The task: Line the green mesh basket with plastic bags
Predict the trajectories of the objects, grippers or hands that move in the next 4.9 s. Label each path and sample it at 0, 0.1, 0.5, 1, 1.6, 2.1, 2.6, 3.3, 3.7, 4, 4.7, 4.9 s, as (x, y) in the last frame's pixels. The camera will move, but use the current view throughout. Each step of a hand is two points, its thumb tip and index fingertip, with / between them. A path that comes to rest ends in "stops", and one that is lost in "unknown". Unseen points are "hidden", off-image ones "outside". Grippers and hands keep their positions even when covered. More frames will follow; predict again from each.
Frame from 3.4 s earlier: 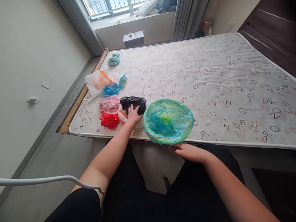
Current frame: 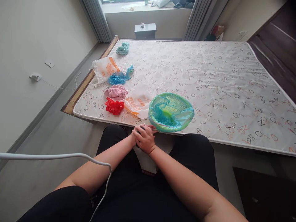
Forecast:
black plastic bag: (140, 131) (145, 132) (149, 134) (181, 150) (177, 147) (169, 152) (170, 145) (170, 145) (172, 148) (172, 147) (172, 144) (172, 144)
green mesh basket: (171, 113) (171, 113) (171, 113) (169, 113) (170, 113) (162, 114) (162, 112) (163, 116) (160, 119) (161, 118) stops
translucent blue plastic bag: (170, 114) (170, 114) (170, 114) (169, 114) (171, 114) (161, 116) (162, 113) (163, 118) (160, 120) (161, 120) stops
left hand: (147, 126)/(149, 126) (145, 123)/(152, 127) (151, 123)/(161, 131) (156, 127)/(153, 131) (156, 124)/(154, 126) (157, 141)/(155, 140) (154, 128)/(153, 129) (146, 124)/(144, 124) (138, 113)/(139, 115) (139, 113)/(141, 114) stops
right hand: (134, 138)/(132, 132) (131, 146)/(129, 136) (142, 143)/(135, 141) (180, 151)/(176, 148) (182, 135)/(176, 133) (167, 136)/(165, 139) (173, 131)/(168, 133) (170, 133)/(171, 131) (172, 136)/(171, 133) (173, 135)/(172, 133) (175, 131)/(174, 130) (176, 131)/(174, 130)

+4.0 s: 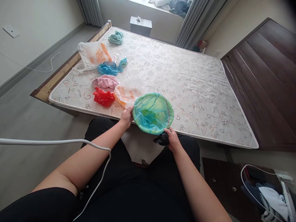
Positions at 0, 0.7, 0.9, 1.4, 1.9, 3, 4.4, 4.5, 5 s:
green mesh basket: (153, 113) (154, 112) (153, 111) (150, 110) (148, 109) (145, 108) stops
translucent blue plastic bag: (153, 115) (153, 114) (153, 113) (149, 111) (148, 111) (144, 110) stops
left hand: (134, 106)/(135, 107) (136, 107)/(134, 107) (135, 106)/(134, 107) (131, 104)/(129, 107) (130, 104)/(128, 106) (126, 103)/(125, 106) stops
right hand: (164, 128)/(163, 127) (166, 125)/(164, 124) (167, 124)/(165, 124) (170, 124)/(168, 127) (169, 125)/(167, 128) stops

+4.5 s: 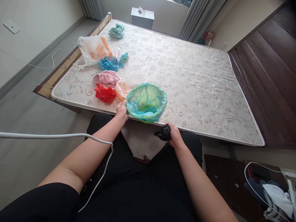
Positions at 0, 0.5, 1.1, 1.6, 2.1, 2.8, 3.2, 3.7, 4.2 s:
black plastic bag: (164, 133) (165, 134) (180, 126) (153, 116) stops
green mesh basket: (146, 103) (147, 103) (158, 108) (155, 109) (156, 109) (157, 110) (157, 109) (157, 108) (161, 111)
translucent blue plastic bag: (146, 105) (147, 105) (158, 110) (156, 109) (157, 108) (157, 109) (157, 109) (158, 108) (162, 111)
left hand: (126, 99)/(126, 101) (128, 99)/(127, 100) (143, 105)/(140, 106) (141, 105)/(139, 106) (137, 102)/(137, 105) (137, 105)/(134, 105) (138, 106)/(137, 105) (141, 103)/(145, 104) (146, 106)/(142, 108)
right hand: (168, 122)/(166, 125) (169, 122)/(167, 125) (194, 121)/(188, 118) (153, 108)/(154, 105) (179, 114)/(178, 114) (172, 118)/(174, 117) (176, 120)/(176, 121) (170, 123)/(171, 122) (181, 121)/(181, 120)

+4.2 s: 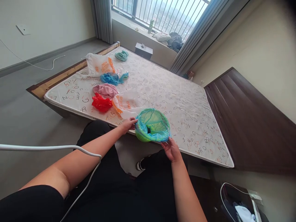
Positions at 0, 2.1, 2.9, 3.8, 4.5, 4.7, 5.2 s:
green mesh basket: (152, 126) (150, 123) (143, 125) (151, 125) stops
translucent blue plastic bag: (153, 126) (153, 126) (147, 129) (150, 125) (148, 126) (148, 126) (146, 124)
left hand: (140, 120)/(136, 121) (135, 119)/(140, 122) (139, 123)/(142, 120) (136, 119)/(140, 119) unknown
right hand: (168, 137)/(168, 136) (169, 133)/(168, 133) (152, 138)/(152, 136) unknown

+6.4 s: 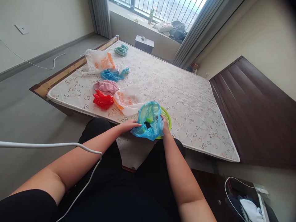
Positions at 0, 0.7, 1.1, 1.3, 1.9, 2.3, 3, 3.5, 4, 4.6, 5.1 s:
translucent blue plastic bag: (149, 121) (143, 118) (145, 118) (146, 119) (144, 118) (147, 118) (149, 121) stops
left hand: (142, 125)/(142, 125) (125, 107)/(128, 106) (128, 108)/(128, 106) (130, 112)/(130, 110) (128, 107)/(128, 108) (129, 109)/(129, 107) (131, 114)/(133, 109) (131, 115)/(130, 112) (134, 124)/(133, 121) (136, 116)/(134, 118) (135, 115)/(135, 117)
right hand: (156, 117)/(157, 115) (157, 118)/(155, 118) (158, 118)/(157, 118) (158, 120)/(158, 120) (162, 119)/(160, 121) (165, 121)/(165, 123) (165, 120)/(172, 117) (164, 120)/(169, 116) (165, 121)/(167, 116) (166, 120)/(169, 117) (167, 119)/(168, 118)

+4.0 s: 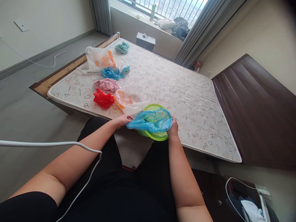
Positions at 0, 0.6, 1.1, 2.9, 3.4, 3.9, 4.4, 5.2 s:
left hand: (135, 124)/(134, 120) (137, 116)/(135, 117) (136, 115)/(136, 117) (137, 114)/(140, 116) (140, 121)/(142, 123) (142, 125)/(141, 129) (139, 125)/(139, 127) (137, 123)/(138, 124)
right hand: (166, 120)/(169, 116) (168, 119)/(170, 116) (169, 119)/(169, 117) (169, 118)/(171, 117) (170, 117)/(171, 116) (167, 120)/(167, 120) stops

